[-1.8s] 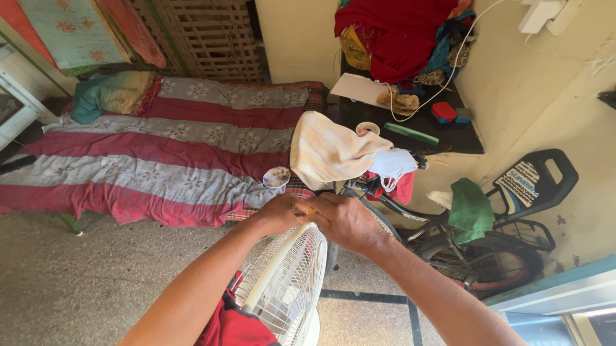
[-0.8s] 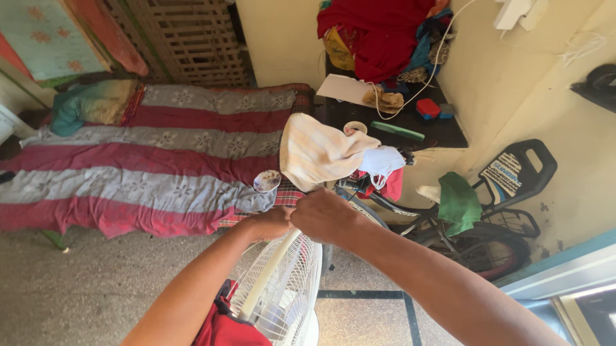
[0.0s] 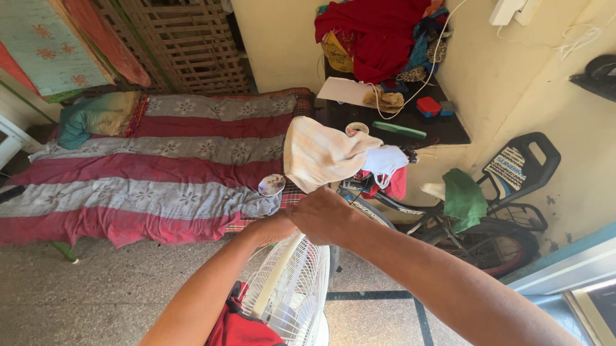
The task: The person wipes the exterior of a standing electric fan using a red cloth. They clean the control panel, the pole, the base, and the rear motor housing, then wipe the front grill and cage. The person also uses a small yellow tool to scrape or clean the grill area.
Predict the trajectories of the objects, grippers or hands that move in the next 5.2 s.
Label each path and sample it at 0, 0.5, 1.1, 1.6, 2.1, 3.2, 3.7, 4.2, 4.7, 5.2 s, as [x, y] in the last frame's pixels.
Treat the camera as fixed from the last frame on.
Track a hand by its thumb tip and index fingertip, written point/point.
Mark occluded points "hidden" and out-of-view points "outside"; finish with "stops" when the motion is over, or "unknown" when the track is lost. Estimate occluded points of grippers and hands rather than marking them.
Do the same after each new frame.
right hand: [314, 224]/[305, 212] [313, 221]/[316, 219] [307, 222]/[302, 208] [314, 229]/[305, 211] [309, 222]/[311, 218] [300, 218]/[299, 207] [304, 220]/[301, 210] [306, 221]/[308, 220] [321, 224]/[316, 221] [312, 224]/[319, 221]

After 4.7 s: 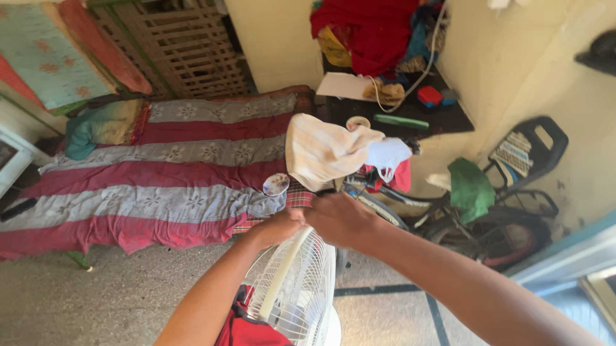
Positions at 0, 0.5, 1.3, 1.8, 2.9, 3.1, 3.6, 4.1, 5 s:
white standing fan: [293, 286] [303, 287] [293, 290] [289, 301] [281, 332] [279, 331] [280, 325] [286, 314] [286, 314]
red cloth: [247, 329] [247, 329] [247, 329] outside outside stops
small yellow screwdriver: hidden hidden [321, 215] [315, 232] [285, 302] [284, 307] outside [271, 330] outside
left hand: [307, 222]/[308, 226] [308, 224]/[318, 221] [304, 242]/[293, 225] [298, 321]/[272, 266] [242, 328]/[236, 305] [241, 329]/[234, 295] [249, 322]/[252, 305] outside/[181, 328] outside
right hand: [322, 224]/[317, 221] [313, 224]/[320, 221] [332, 223]/[327, 202] [321, 240]/[317, 228] [294, 308]/[296, 302] [294, 314]/[294, 307] outside outside/[281, 333] outside

